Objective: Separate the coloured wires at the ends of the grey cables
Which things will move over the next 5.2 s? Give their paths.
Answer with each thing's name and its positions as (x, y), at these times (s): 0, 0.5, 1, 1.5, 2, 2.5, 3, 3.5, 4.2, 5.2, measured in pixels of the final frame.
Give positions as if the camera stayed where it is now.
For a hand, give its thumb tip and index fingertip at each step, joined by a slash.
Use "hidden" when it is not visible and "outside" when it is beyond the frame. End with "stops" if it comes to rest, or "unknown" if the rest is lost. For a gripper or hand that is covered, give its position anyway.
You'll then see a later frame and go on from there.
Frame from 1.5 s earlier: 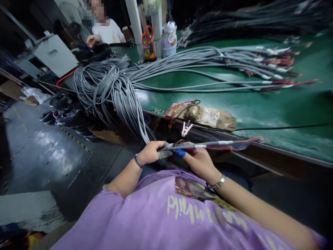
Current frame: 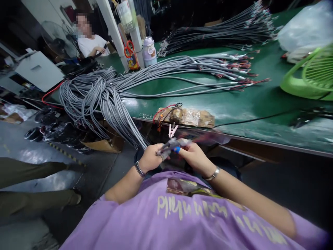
grey cables with coloured wire ends: (169, 146) (154, 142) (165, 146) (161, 146) (155, 146) (149, 143) (156, 137) (159, 139) (152, 144) (154, 139)
left hand: (170, 153)/(168, 155) (166, 146)/(166, 154) (169, 153)/(166, 158) (168, 150)/(166, 158) (166, 150)/(163, 157) (164, 145)/(163, 152) (172, 144)/(167, 152) (174, 145)/(167, 154) (169, 146)/(166, 155) (170, 142)/(168, 152)
right hand: (172, 149)/(173, 148) (169, 147)/(174, 150) (166, 147)/(167, 148) (172, 144)/(172, 148) (167, 147)/(169, 148) (170, 152)/(173, 157) (175, 125)/(168, 135) (175, 123)/(168, 131) (174, 127)/(170, 132) (175, 123)/(170, 130)

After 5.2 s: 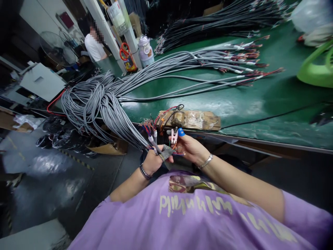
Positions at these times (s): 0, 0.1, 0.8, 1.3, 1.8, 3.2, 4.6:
grey cables with coloured wire ends: (156, 146) (155, 147) (154, 149) (162, 155) (159, 153) (159, 152) (162, 148)
left hand: (172, 149)/(171, 158) (172, 150)/(171, 158) (170, 151)/(171, 160) (175, 158)/(170, 164) (172, 156)/(170, 164) (170, 155)/(168, 164) (175, 151)/(172, 160)
right hand: (176, 128)/(172, 135) (177, 128)/(171, 135) (178, 137)/(170, 147) (170, 153)/(173, 153) (170, 153)/(173, 153) (168, 151)/(170, 151) unknown

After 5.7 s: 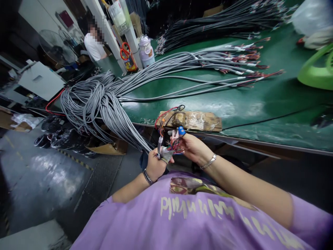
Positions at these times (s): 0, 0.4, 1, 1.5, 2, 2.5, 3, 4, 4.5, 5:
grey cables with coloured wire ends: (162, 149) (155, 151) (160, 149) (160, 154) (166, 153) (165, 154) (163, 151) (159, 151) (155, 152) (161, 144)
left hand: (172, 151)/(172, 160) (170, 153)/(170, 162) (171, 149)/(171, 157) (171, 156)/(170, 162) (173, 160)/(171, 165) (174, 160)/(172, 165) (174, 158)/(172, 166) (172, 156)/(170, 166) (170, 154)/(169, 165) (176, 149)/(174, 159)
right hand: (176, 127)/(172, 134) (178, 128)/(172, 135) (177, 129)/(172, 134) (174, 147)/(174, 151) (174, 152)/(174, 154) (170, 151)/(175, 156) (170, 153)/(169, 154) (171, 152)/(169, 152) (179, 140)/(178, 147) (181, 127)/(175, 140)

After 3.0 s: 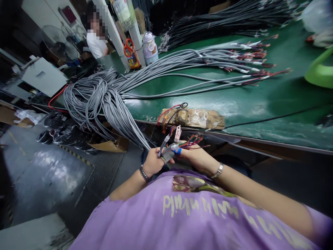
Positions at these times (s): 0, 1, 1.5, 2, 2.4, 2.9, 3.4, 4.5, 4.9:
grey cables with coloured wire ends: (165, 147) (161, 147) (157, 148) (163, 140) (163, 141) (159, 147) (157, 147) (164, 146) (159, 143)
left hand: (176, 154)/(174, 162) (174, 152)/(171, 162) (172, 151)/(171, 161) (178, 145)/(176, 155) (177, 147)/(175, 157) (174, 148)/(173, 159) (172, 147)/(174, 155) (175, 150)/(172, 158) (171, 144)/(171, 154)
right hand: (172, 150)/(171, 150) (173, 149)/(171, 148) (181, 137)/(180, 144) (184, 124)/(178, 137) (182, 122)/(175, 132) (179, 126)/(174, 132) stops

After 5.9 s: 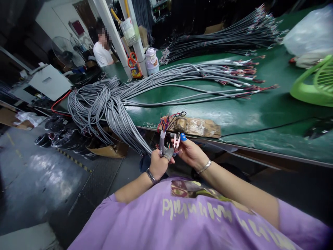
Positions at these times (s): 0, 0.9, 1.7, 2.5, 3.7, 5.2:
grey cables with coloured wire ends: (162, 144) (157, 150) (177, 165) (169, 166) (174, 164) (161, 157)
left hand: (173, 148)/(172, 159) (171, 151)/(172, 159) (175, 170)/(172, 170) (184, 172)/(177, 183) (181, 175)/(176, 176) (177, 163)/(177, 173)
right hand: (179, 134)/(174, 138) (184, 134)/(176, 140) (169, 161)/(174, 162) (181, 166)/(177, 164) (169, 160)/(175, 163) (176, 159)/(173, 161)

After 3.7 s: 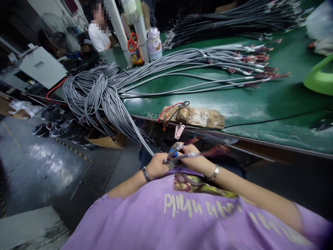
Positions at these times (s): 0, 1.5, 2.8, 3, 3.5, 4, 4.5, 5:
grey cables with coloured wire ends: (174, 154) (162, 148) (161, 147) (160, 147) (158, 146) (161, 148) (155, 145) (160, 137)
left hand: (182, 165)/(176, 166) (178, 153)/(178, 162) (175, 150)/(175, 160) (176, 151)/(175, 160) (174, 150)/(175, 159) (177, 153)/(176, 162) (174, 150)/(177, 158) (180, 142)/(182, 150)
right hand: (170, 150)/(175, 154) (178, 149)/(174, 151) (175, 150)/(178, 152) (175, 149)/(178, 152) (175, 148)/(181, 151) (172, 147)/(174, 150) (181, 139)/(179, 146) (184, 122)/(174, 133)

